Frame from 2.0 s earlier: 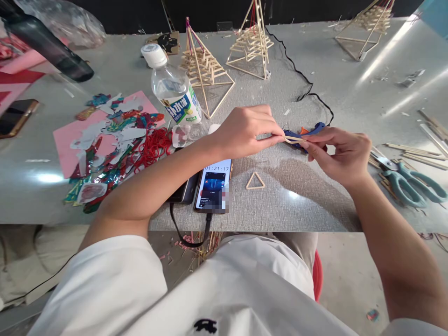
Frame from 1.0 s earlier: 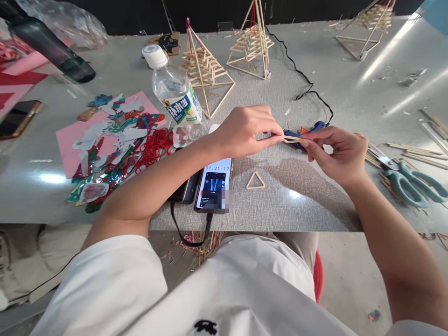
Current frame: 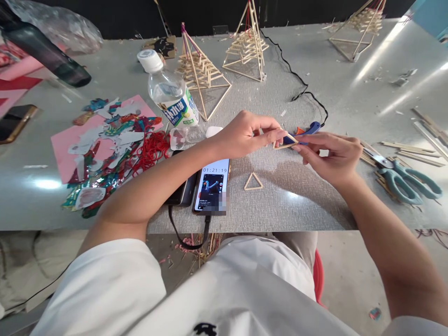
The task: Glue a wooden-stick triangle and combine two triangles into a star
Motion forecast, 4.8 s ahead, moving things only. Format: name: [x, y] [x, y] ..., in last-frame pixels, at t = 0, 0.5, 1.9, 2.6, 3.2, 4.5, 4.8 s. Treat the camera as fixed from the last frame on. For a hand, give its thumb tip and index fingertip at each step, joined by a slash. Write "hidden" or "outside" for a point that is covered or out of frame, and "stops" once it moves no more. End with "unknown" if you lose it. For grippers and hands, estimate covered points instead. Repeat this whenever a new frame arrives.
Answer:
small wooden-stick triangle: [286, 141] [284, 143] [280, 144] [282, 144] [281, 144] [280, 143] [298, 128]
left hand: [291, 133]/[280, 147] [291, 137]/[283, 148] [280, 149]/[285, 151] [280, 148]/[284, 148] [282, 151]/[284, 150] [291, 153]/[294, 141] [309, 131]/[307, 130]
right hand: [288, 151]/[292, 144] [286, 151]/[289, 146] [287, 151]/[286, 148] [287, 150]/[288, 148] [287, 152]/[288, 150] [285, 153]/[287, 152] [297, 140]/[301, 140]

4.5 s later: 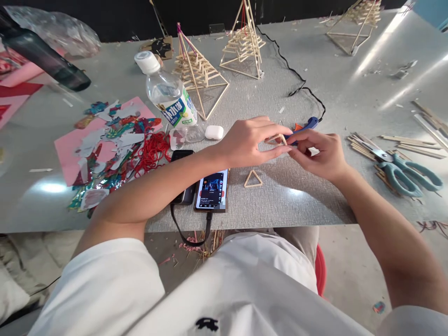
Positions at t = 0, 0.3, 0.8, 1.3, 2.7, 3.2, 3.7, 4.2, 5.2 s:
small wooden-stick triangle: [278, 140] [295, 125] [301, 119] [307, 111] [259, 134] [247, 152] [246, 165] stops
small wooden-stick triangle: [253, 180] [253, 180] [253, 180] [253, 180] [253, 180] [251, 179] [264, 175] [268, 174] [271, 174]
left hand: [288, 150]/[291, 138] [306, 127]/[304, 127] [301, 127]/[299, 130] [296, 117]/[292, 121] [264, 130]/[259, 134] [261, 149]/[247, 148] [255, 157]/[242, 156] [246, 161]/[241, 162] [268, 130]/[258, 134]
right hand: [283, 150]/[285, 149] [294, 136]/[298, 137] [304, 127]/[307, 129] [305, 125]/[311, 126] [239, 159]/[254, 172] [256, 186]/[246, 171] [272, 177]/[267, 164] [279, 178]/[263, 166] [218, 200]/[217, 189]

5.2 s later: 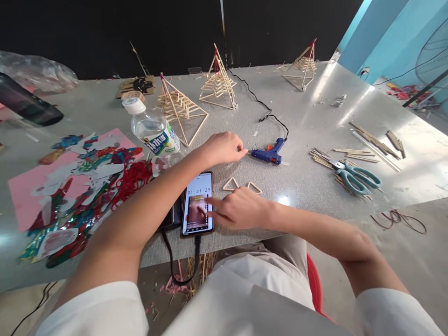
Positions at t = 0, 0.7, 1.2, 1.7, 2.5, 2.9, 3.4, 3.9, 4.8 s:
small wooden-stick triangle: [232, 185] [235, 188] [241, 188] [246, 185] [248, 189] [251, 190] stops
small wooden-stick triangle: [254, 189] [259, 189] [259, 192] [269, 192] [269, 190] [265, 195] [274, 188] stops
left hand: [246, 151]/[239, 154] [235, 183]/[235, 181] [240, 184]/[238, 182] [243, 182]/[244, 181] [249, 187]/[249, 187] [253, 190]/[253, 189] [262, 188]/[266, 186] [262, 180]/[270, 183] [260, 180]/[267, 184]
right hand: [204, 220]/[204, 210] [253, 196]/[254, 187] [258, 190]/[259, 187] [269, 191]/[272, 193] [272, 190]/[277, 189] [271, 195]/[271, 193] [279, 191]/[282, 190] stops

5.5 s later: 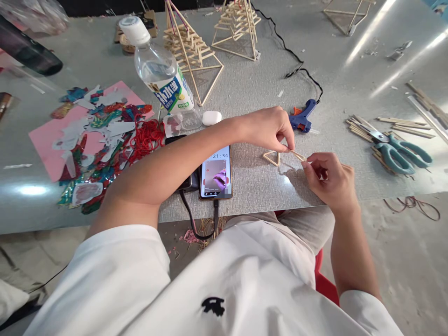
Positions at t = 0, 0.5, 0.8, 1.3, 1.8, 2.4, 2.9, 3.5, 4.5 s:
left hand: [281, 149]/[292, 154] [282, 149]/[291, 155] [281, 149]/[290, 155] [281, 151]/[290, 157] [280, 150]/[289, 156] [281, 150]/[289, 155] [280, 151]/[288, 156] [282, 151]/[289, 155] [291, 143]/[294, 147]

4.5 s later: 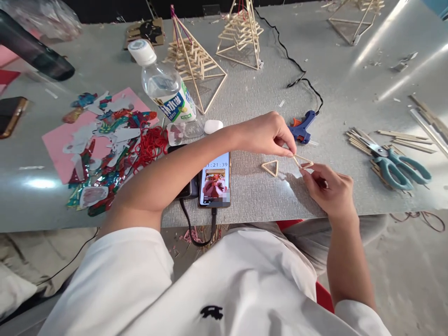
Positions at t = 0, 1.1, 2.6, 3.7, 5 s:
small wooden-stick triangle: [302, 163] [286, 175] [284, 167] [260, 166] [285, 171]
left hand: [289, 156]/[292, 159] [268, 159]/[265, 158] [270, 166]/[268, 171] [260, 161]/[251, 165] [289, 172]/[283, 174]
right hand: [303, 172]/[301, 169] [296, 176]/[294, 178] [288, 173]/[290, 176] [291, 180]/[287, 178] [288, 175]/[288, 176]

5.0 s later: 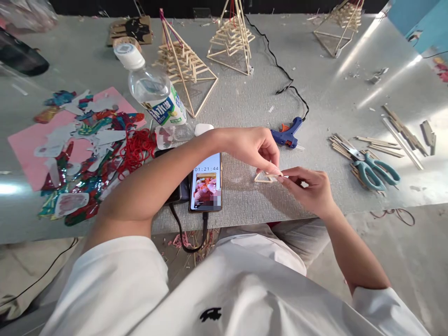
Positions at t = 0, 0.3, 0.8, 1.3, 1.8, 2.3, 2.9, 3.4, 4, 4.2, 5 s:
small wooden-stick triangle: [274, 175] [272, 176] [269, 178] [269, 179] [267, 178] [267, 178] [266, 177] stops
left hand: [277, 176]/[272, 177] [274, 172]/[270, 170] [267, 174]/[260, 175] [267, 172]/[259, 174] [266, 173]/[258, 173] [265, 171]/[256, 173] [262, 171]/[253, 173] [258, 170]/[250, 173] [249, 161]/[245, 154] unknown
right hand: [276, 178]/[277, 179] [279, 183]/[272, 182] [274, 184]/[273, 176] [274, 183]/[275, 174] [277, 180]/[274, 176] [279, 179]/[275, 177] [278, 181]/[271, 179] [276, 180]/[271, 179] [276, 181]/[269, 177] [277, 179]/[269, 176] [264, 192]/[269, 167]

